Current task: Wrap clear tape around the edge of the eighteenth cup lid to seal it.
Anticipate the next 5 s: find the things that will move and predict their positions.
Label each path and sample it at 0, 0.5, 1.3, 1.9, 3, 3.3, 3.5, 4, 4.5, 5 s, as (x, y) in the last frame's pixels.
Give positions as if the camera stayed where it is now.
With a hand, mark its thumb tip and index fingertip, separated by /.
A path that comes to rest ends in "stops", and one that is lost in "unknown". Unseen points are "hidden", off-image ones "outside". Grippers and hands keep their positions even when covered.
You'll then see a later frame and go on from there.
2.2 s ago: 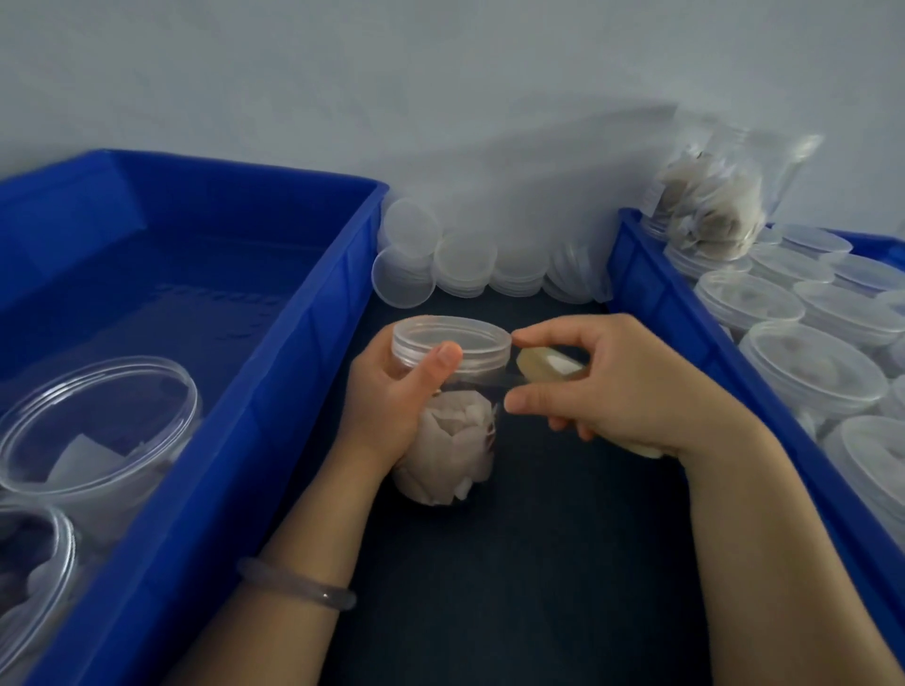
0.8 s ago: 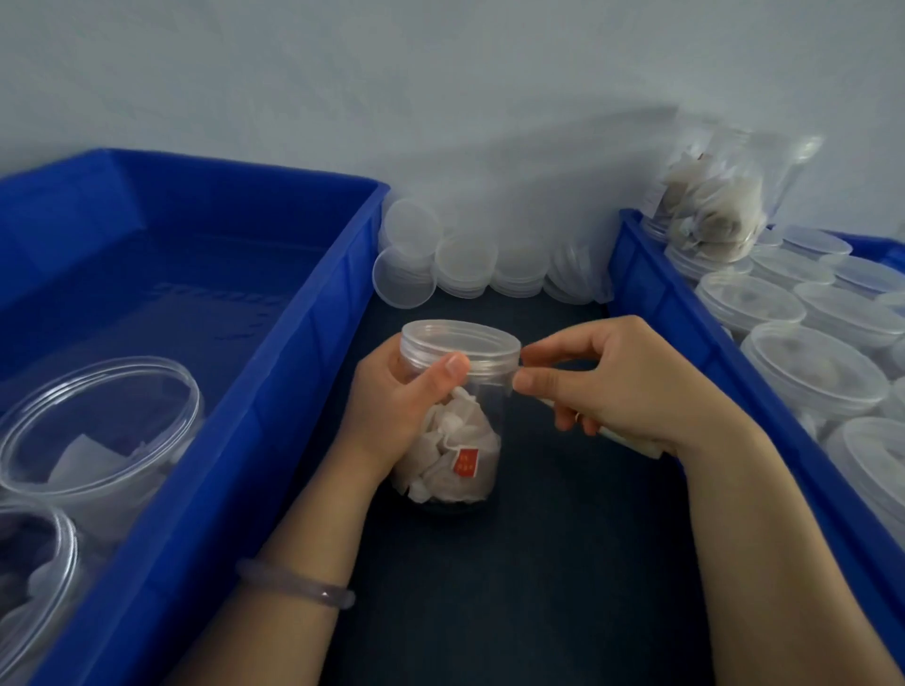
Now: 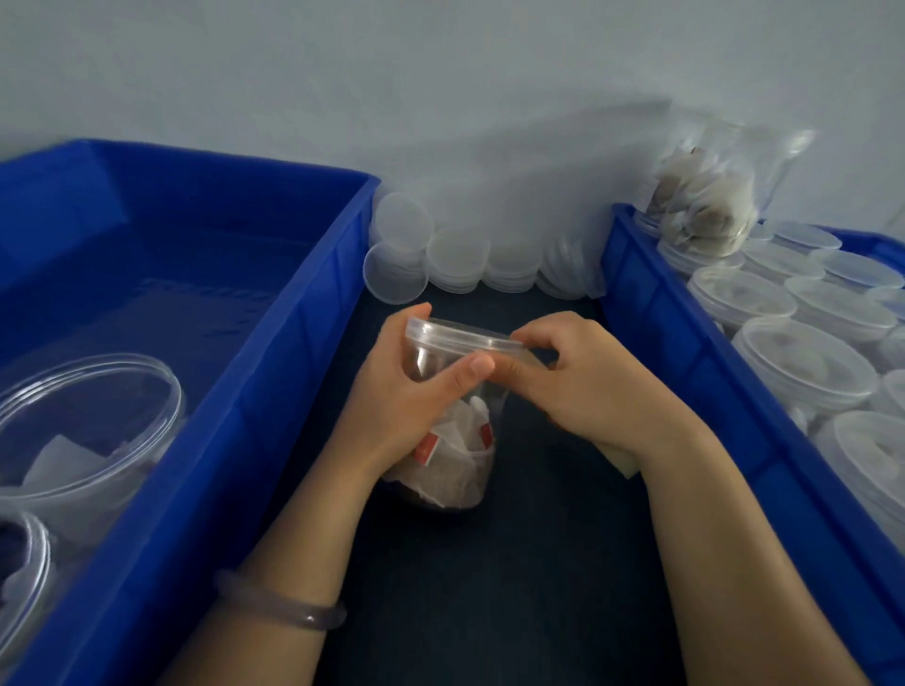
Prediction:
clear lidded plastic cup of tea bags: (452, 417) (454, 424) (461, 418) (450, 412) (473, 417) (396, 335) (451, 389) (434, 362) (427, 362) (427, 382)
roll of clear tape: (601, 441) (592, 424) (564, 404) (559, 396) (627, 411) (501, 434) (598, 417) (531, 411) (541, 420) (541, 420)
left hand: (492, 358)/(442, 294) (488, 384)/(465, 334) (520, 411)/(510, 310) (507, 411)/(517, 339) (533, 369)/(515, 334) (489, 317)/(476, 297) (499, 350)/(490, 326) (387, 271)/(402, 270) (421, 335)/(411, 307) (447, 370)/(423, 320)
right hand: (471, 355)/(481, 379) (511, 400)/(490, 350) (506, 403)/(477, 343) (494, 410)/(505, 329) (532, 407)/(545, 348) (492, 461)/(482, 372) (515, 418)/(535, 330) (448, 441)/(484, 408) (474, 359)/(483, 313) (478, 352)/(481, 356)

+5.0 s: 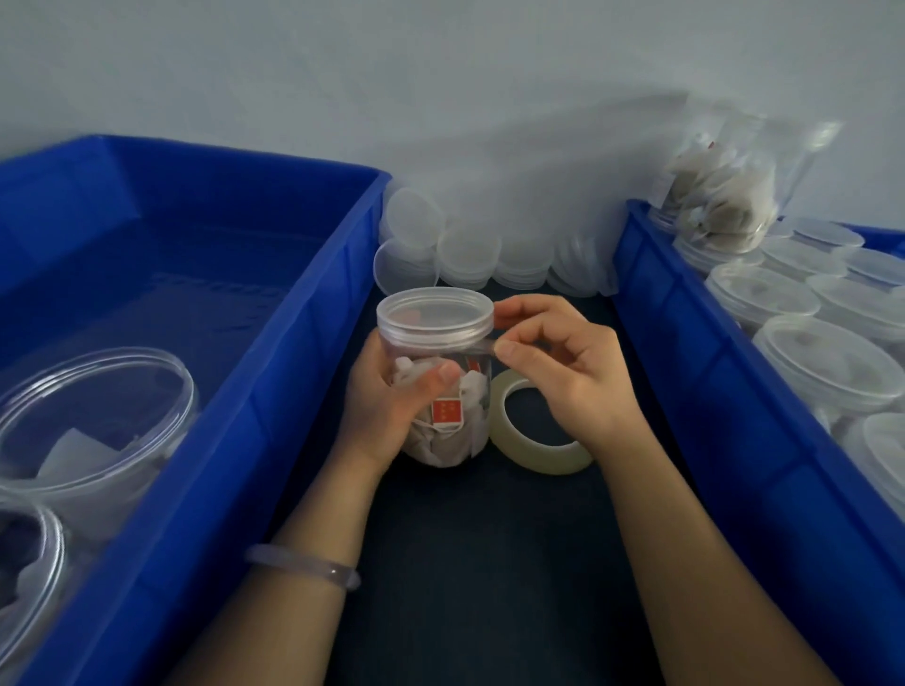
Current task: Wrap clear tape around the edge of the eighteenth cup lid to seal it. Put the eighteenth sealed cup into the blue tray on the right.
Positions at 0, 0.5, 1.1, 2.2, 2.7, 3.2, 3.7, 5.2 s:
clear lidded plastic cup of tea bags: (440, 379) (443, 383) (446, 386) (567, 276) (747, 218) (741, 223) (756, 234) (802, 238)
clear plastic cup of tea bags: (103, 453) (103, 453) (103, 453) (103, 453) hidden hidden hidden (467, 322)
left hand: (460, 367)/(436, 317) (461, 365)/(442, 317) (464, 377)/(447, 325) (597, 282)/(539, 207) (768, 206)/(780, 168) (774, 223)/(726, 187) (744, 231)/(745, 158) (398, 227)/(424, 232)
right hand: (492, 349)/(495, 353) (504, 322)/(493, 341) (482, 347)/(500, 341) (599, 225)/(658, 141) (904, 83)/outside (863, 121)/outside (871, 159)/outside (506, 237)/(459, 265)

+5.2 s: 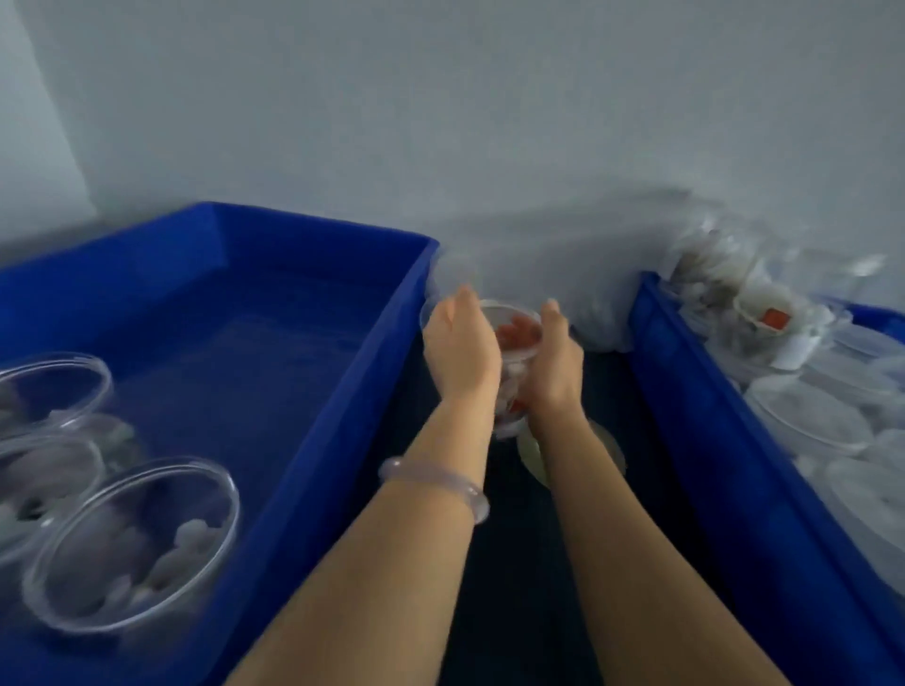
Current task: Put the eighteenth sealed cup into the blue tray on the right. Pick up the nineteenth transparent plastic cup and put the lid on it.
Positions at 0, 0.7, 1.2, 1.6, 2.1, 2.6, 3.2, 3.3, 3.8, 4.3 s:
clear plastic cup of tea bags: (509, 368) (473, 378) (468, 381) (492, 407) (502, 418) (501, 421) (500, 433) (503, 424) (497, 433) (497, 436)
round translucent plastic lid: (438, 314) (438, 314) (535, 310) (517, 367) (501, 362) (500, 372) (502, 370) (525, 334) (496, 378) (494, 378)
left hand: (459, 293)/(476, 296) (447, 347)/(465, 337) (425, 346)/(459, 337) (445, 348)/(489, 351) (453, 352)/(507, 369) (445, 354)/(510, 377) (453, 360)/(497, 394) (454, 360)/(510, 396) (461, 367)/(501, 387) (457, 369)/(486, 395)
right hand: (542, 304)/(502, 323) (462, 358)/(452, 337) (572, 292)/(548, 305) (540, 322)/(533, 333) (454, 397)/(473, 330) (466, 405)/(460, 346) (475, 391)/(459, 341) (494, 367)/(474, 314) (470, 406)/(451, 364) (461, 397)/(460, 352)

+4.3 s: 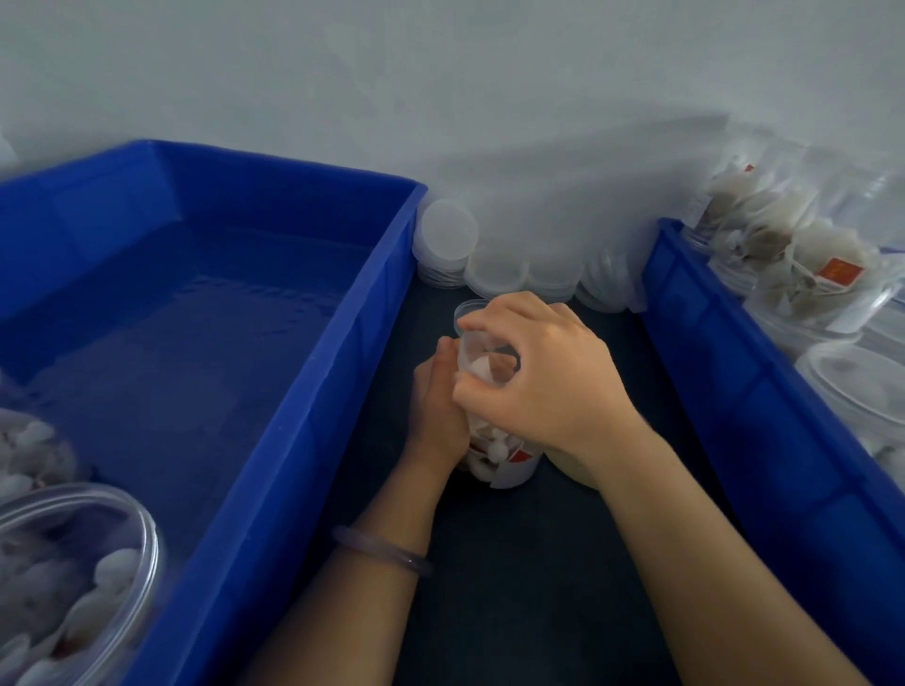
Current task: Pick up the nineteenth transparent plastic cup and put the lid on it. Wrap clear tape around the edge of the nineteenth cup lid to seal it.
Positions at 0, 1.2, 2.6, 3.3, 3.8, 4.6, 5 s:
roll of clear tape: (587, 455) (587, 455) (581, 435) (566, 427) (577, 433) (605, 336) (572, 351)
clear plastic cup of tea bags: (501, 419) (514, 413) (482, 372) (482, 372) (482, 372) (482, 372) (486, 365)
round translucent plastic lid: (498, 354) (489, 327) stops
left hand: (450, 338)/(485, 369) (473, 347)/(511, 354) (597, 460)/(561, 391) (542, 440)/(539, 410) (547, 444)/(545, 453) (564, 425)/(481, 291) (545, 402)/(454, 302)
right hand: (456, 375)/(453, 319) (523, 417)/(563, 310) (582, 436)/(564, 445) (572, 441)/(541, 433) (541, 461)/(554, 407) (548, 362)/(544, 367) (522, 360)/(526, 371)

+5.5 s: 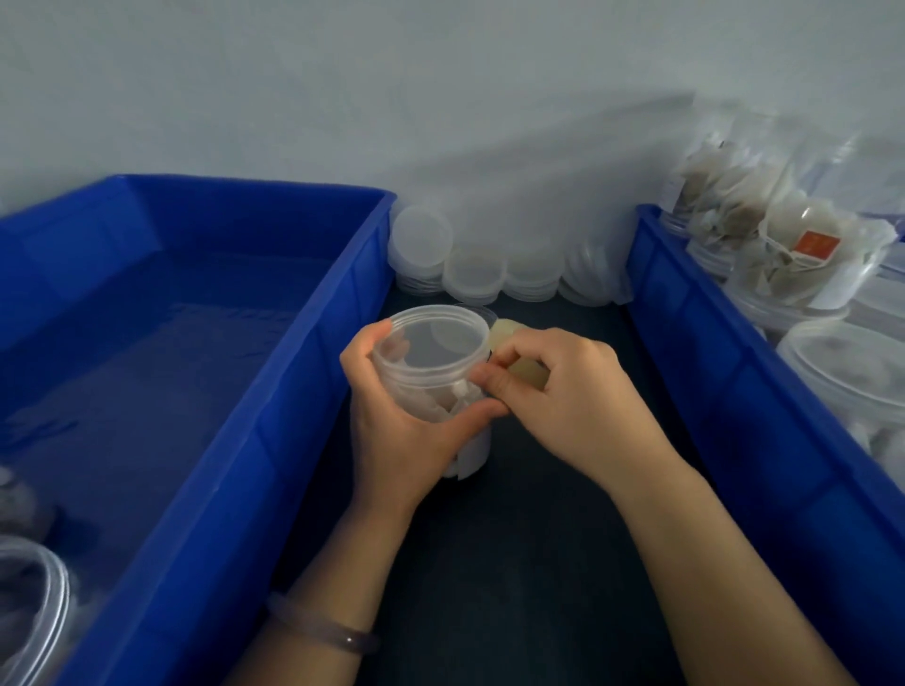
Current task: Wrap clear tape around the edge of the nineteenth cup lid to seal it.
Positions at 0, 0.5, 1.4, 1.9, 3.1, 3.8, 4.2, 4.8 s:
roll of clear tape: (526, 359) (538, 398) (584, 410) (578, 412) (574, 426) (579, 420) (565, 389) (563, 390)
clear plastic cup of tea bags: (440, 392) (439, 420) (464, 459) (460, 434) (461, 435) (461, 463) (464, 432) (453, 450)
round translucent plastic lid: (431, 342) (423, 351) (466, 372) (467, 357) (460, 354) (471, 379) (459, 358) (447, 371)
left hand: (513, 408)/(401, 320) (439, 374)/(392, 324) (469, 405)/(440, 352) (511, 392)/(449, 333) (497, 392)/(452, 332) (475, 404)/(477, 368) (493, 416)/(426, 315) (469, 407)/(455, 354)
right hand: (472, 373)/(482, 380) (466, 406)/(473, 384) (516, 399)/(490, 333) (493, 442)/(480, 334) (467, 432)/(467, 351) (508, 415)/(486, 366) (470, 406)/(482, 355) (510, 405)/(499, 347)

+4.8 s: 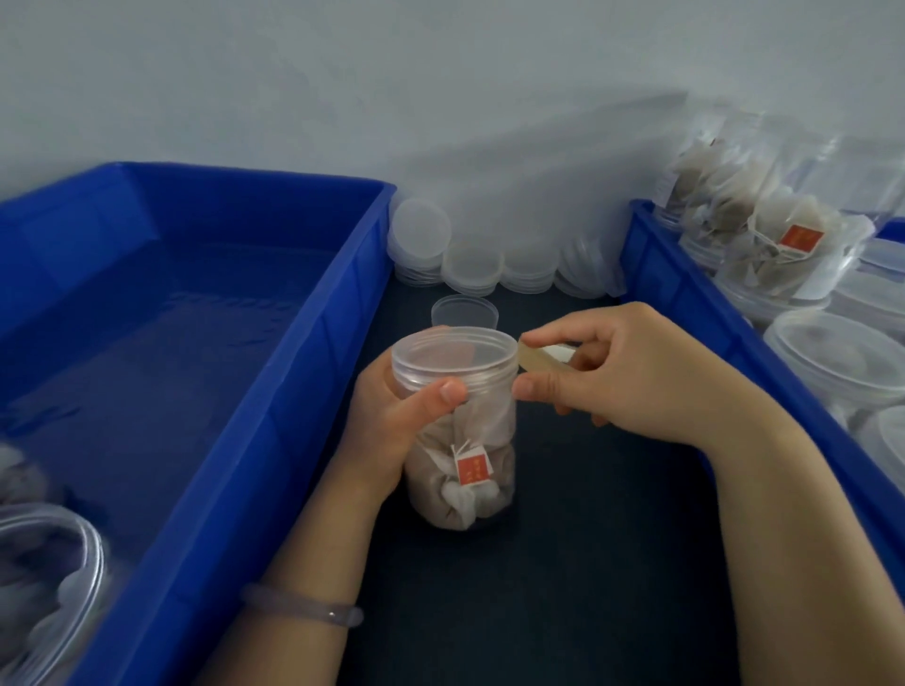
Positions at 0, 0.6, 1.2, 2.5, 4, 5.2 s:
roll of clear tape: (566, 371) (574, 393) (556, 377) (519, 376) (532, 415) (532, 415)
clear plastic cup of tea bags: (460, 430) (469, 437) (457, 407) (464, 403) (437, 359) (463, 397)
round translucent plastic lid: (455, 354) (467, 357) (452, 354) hidden (434, 309) (465, 344)
left hand: (477, 386)/(459, 340) (477, 388)/(441, 317) (485, 392)/(435, 313) (485, 310)/(466, 292) (389, 325)/(412, 306) (435, 319)/(440, 293)
right hand: (518, 383)/(503, 333) (504, 391)/(473, 349) (502, 385)/(485, 324) (515, 401)/(504, 372) (491, 341)/(482, 337) (499, 279)/(459, 294)

